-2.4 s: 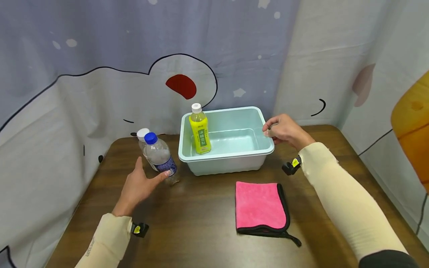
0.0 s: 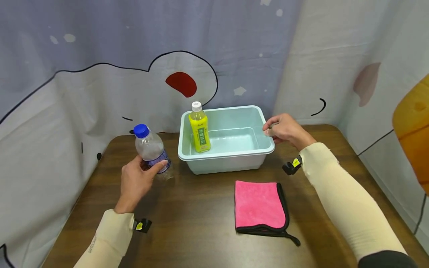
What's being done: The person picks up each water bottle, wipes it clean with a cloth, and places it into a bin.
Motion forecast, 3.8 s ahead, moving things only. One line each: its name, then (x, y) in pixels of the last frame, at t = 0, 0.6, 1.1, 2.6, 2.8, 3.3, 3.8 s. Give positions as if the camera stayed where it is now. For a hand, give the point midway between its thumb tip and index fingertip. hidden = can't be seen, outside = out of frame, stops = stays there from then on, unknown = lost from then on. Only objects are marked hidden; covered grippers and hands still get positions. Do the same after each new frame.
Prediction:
clear water bottle with blue cap: (153, 153) (151, 149) (146, 144) (151, 125) (154, 121) (166, 114) (178, 112)
left hand: (158, 159) (154, 155) (151, 150) (156, 134) (160, 129) (170, 122) (180, 120)

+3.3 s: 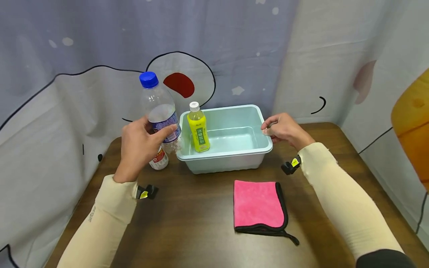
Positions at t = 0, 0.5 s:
clear water bottle with blue cap: (162, 115) (174, 113)
left hand: (167, 123) (177, 120)

